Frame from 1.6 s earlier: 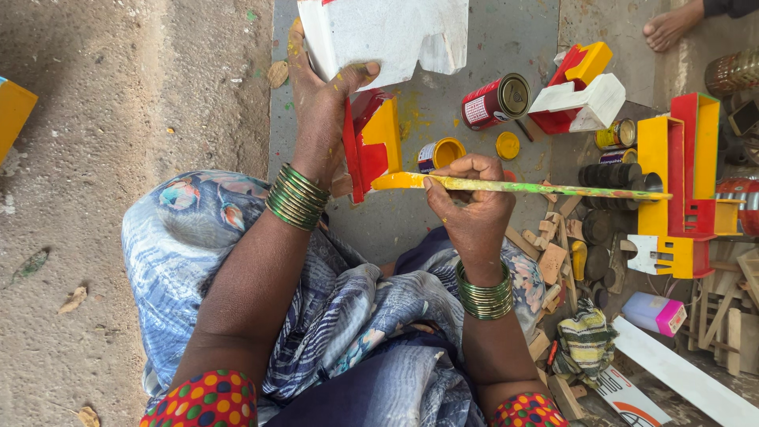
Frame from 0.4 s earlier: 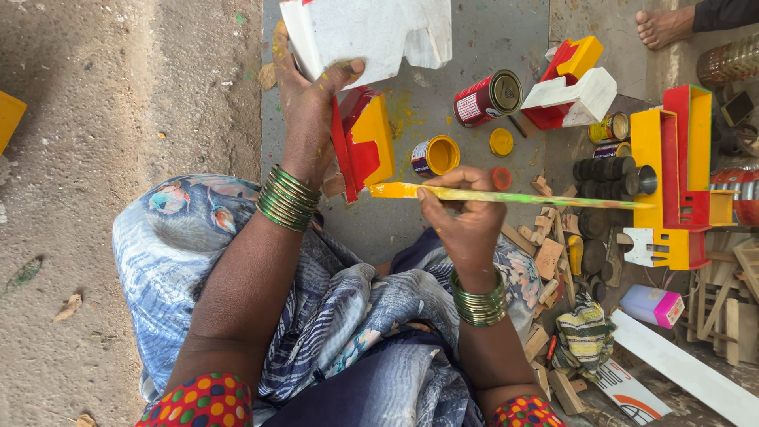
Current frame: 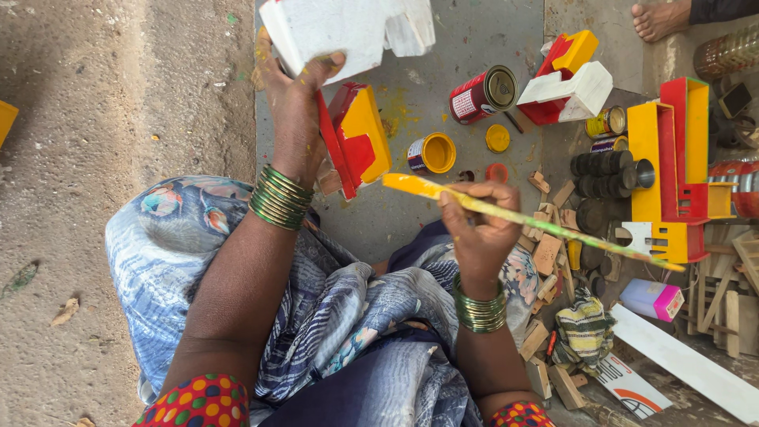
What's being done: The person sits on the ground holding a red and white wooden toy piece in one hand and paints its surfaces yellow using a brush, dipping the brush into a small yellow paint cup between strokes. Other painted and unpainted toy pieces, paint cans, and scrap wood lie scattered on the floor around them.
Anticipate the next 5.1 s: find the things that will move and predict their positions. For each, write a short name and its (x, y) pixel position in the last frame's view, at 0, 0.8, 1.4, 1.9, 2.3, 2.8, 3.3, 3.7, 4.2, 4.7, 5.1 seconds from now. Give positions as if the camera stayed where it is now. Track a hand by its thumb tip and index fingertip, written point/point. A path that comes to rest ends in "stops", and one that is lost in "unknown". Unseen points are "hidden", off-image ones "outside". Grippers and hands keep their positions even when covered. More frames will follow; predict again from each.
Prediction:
long yellow-green paintbrush: (531, 222) (506, 235) (506, 255) (488, 251) (507, 258) (501, 264) (482, 260) (489, 263) (494, 267) (494, 262) (499, 259)
left hand: (336, 64)/(280, 13) (317, 64)/(273, 27) (318, 62)/(284, 31) (318, 62)/(284, 32) (318, 61)/(293, 33) (320, 60)/(279, 33) (320, 62)/(273, 37) stops
right hand: (444, 196)/(469, 189) (436, 193)/(460, 190) (436, 210)/(459, 211) (429, 205)/(450, 206) (439, 208)/(461, 211) (432, 218)/(454, 219) (412, 220)/(435, 220) (419, 221)/(442, 221) (422, 222)/(443, 221) (419, 218)/(441, 217) (424, 217)/(446, 216)

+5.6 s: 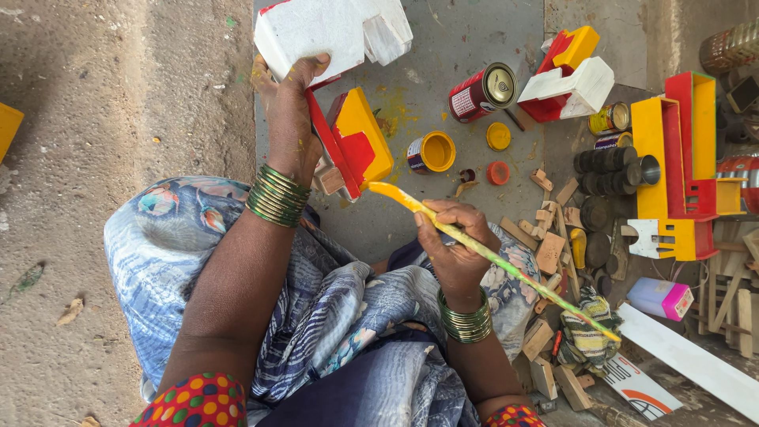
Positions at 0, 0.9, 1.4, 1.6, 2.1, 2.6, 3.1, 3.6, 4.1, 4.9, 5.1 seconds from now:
red, white and yellow wooden toy truck cab: (336, 84) (337, 85) (336, 85) (335, 85) (329, 76) (326, 61) (316, 52) stops
long yellow-green paintbrush: (495, 259) (512, 240) (494, 246) (508, 248) (560, 242) (558, 236) (521, 246) (514, 265) (510, 264) stops
left hand: (318, 64)/(269, 40) (320, 64)/(278, 39) (320, 65)/(293, 42) (320, 60)/(295, 39) (302, 48)/(309, 27) (248, 46)/(316, 21) (240, 46)/(308, 15) (237, 44)/(291, 16) (247, 50)/(297, 14) (242, 49)/(288, 16) (241, 52)/(283, 18)
right hand: (418, 217)/(438, 216) (444, 197)/(464, 196) (424, 207)/(444, 205) (431, 208)/(452, 206) (510, 213)/(530, 214) (531, 229)/(550, 219) (482, 230)/(506, 225) (467, 229)/(491, 226) (464, 230)/(486, 228) (457, 230)/(478, 229) (457, 230)/(479, 230)

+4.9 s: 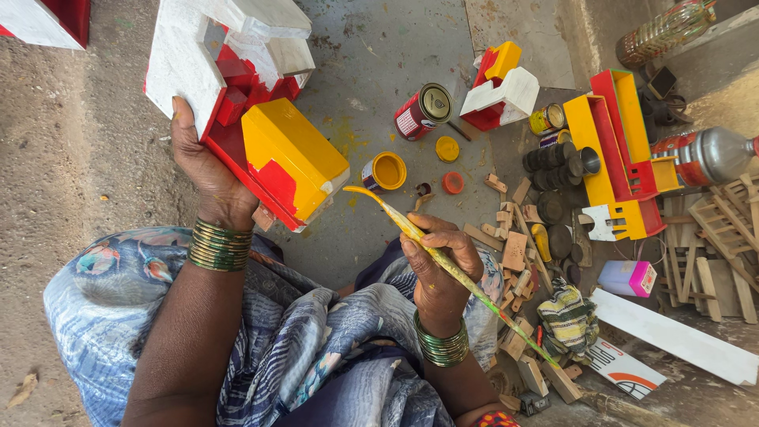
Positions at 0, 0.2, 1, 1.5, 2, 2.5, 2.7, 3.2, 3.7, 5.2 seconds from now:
long yellow-green paintbrush: (455, 270) (454, 270) (450, 272) (448, 275) (450, 276) (454, 271) (451, 282) (431, 294) (458, 283) (440, 189)
left hand: (171, 104)/(217, 68) (170, 107)/(213, 70) (189, 99)/(229, 67) (191, 99)/(233, 66) (195, 100)/(236, 67) (197, 97)/(237, 63) (194, 98)/(236, 64) (197, 94)/(235, 66) (185, 98)/(243, 64) (175, 117)/(221, 76)
right hand: (406, 244)/(424, 240) (405, 244)/(425, 240) (405, 241)/(421, 239) (396, 239)/(412, 238) (397, 236)/(413, 235) (396, 234)/(411, 232) (393, 243)/(410, 241) (375, 256)/(389, 253) (413, 251)/(430, 248) (406, 166)/(412, 162)

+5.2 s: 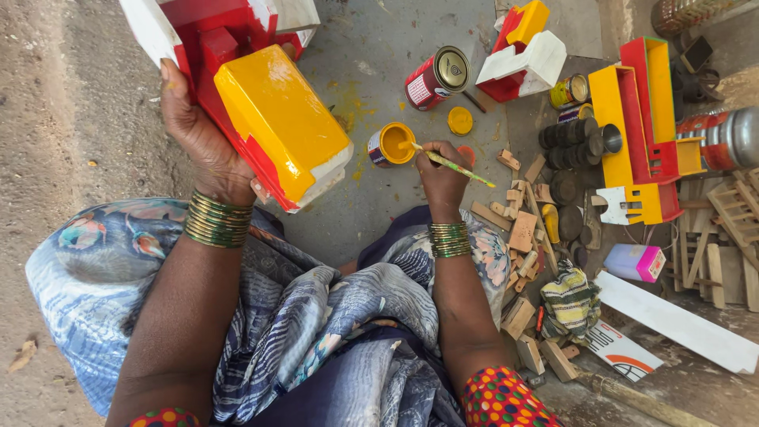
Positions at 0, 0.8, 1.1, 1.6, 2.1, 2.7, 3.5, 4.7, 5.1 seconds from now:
red, white and yellow wooden toy truck cab: (237, 62) (243, 48) (242, 45) (235, 43) (231, 43) (240, 42) (241, 43) (233, 46) (229, 51)
long yellow-green paintbrush: (451, 164) (500, 222) (455, 250) (454, 252) (382, 275) (443, 258) (463, 255) (487, 180) (440, 149)
left hand: (161, 72)/(212, 26) (160, 51)/(226, 14) (158, 50)/(222, 10) (160, 52)/(212, 15) (158, 59)/(205, 24) (161, 49)/(216, 14) (162, 46)/(222, 6) (131, 53)/(207, 10) (137, 55)/(217, 26)
right hand: (416, 138)/(422, 133) (467, 204)/(486, 198) (396, 215)/(417, 216) (406, 200)/(422, 201) (343, 249)/(359, 259) (393, 203)/(411, 209) (410, 195)/(428, 195) (443, 148)/(451, 141) (402, 127)/(412, 123)

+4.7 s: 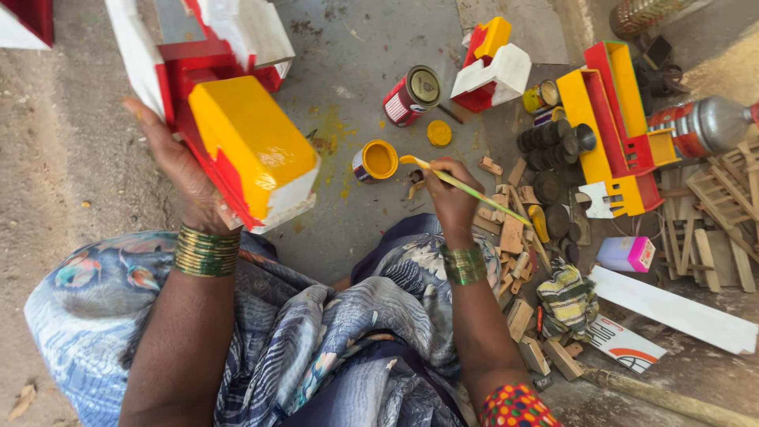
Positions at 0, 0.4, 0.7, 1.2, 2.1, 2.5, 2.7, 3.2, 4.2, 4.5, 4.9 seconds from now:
long yellow-green paintbrush: (467, 189) (419, 163) (426, 161) (433, 162) (474, 216) (441, 232) (441, 237) (385, 271) (427, 265) (430, 252) (424, 264)
left hand: (117, 100)/(187, 55) (123, 101)/(197, 68) (137, 105)/(199, 72) (133, 106)/(199, 66) (151, 99)/(216, 66) (149, 100)/(212, 64) (150, 101)/(213, 65) (146, 101)/(205, 63) (154, 97)/(213, 63) stops
right hand: (423, 161)/(429, 154) (382, 146)/(391, 140) (382, 143)/(391, 138) (385, 139)/(394, 137) (432, 199)/(453, 191) (375, 181)/(390, 179) (385, 186)/(402, 186) (330, 242)/(344, 236) (355, 235)/(372, 231) (350, 196)/(369, 196) (356, 235)/(365, 229)

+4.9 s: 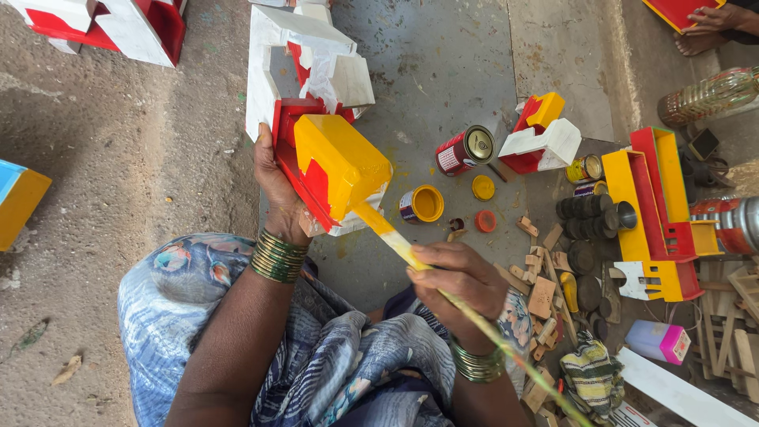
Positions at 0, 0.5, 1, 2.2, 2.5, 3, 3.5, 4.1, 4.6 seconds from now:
long yellow-green paintbrush: (472, 313) (494, 302) (444, 323) (462, 323) (491, 310) (499, 308) (490, 315) (488, 316) (506, 321)
right hand: (410, 274)/(422, 271) (433, 236)/(448, 237) (387, 281)/(402, 280) (399, 277)/(418, 280) (420, 256)/(438, 258) (427, 272)/(448, 270) (428, 267)/(449, 267) (424, 267)/(449, 269) (431, 262)/(451, 265)

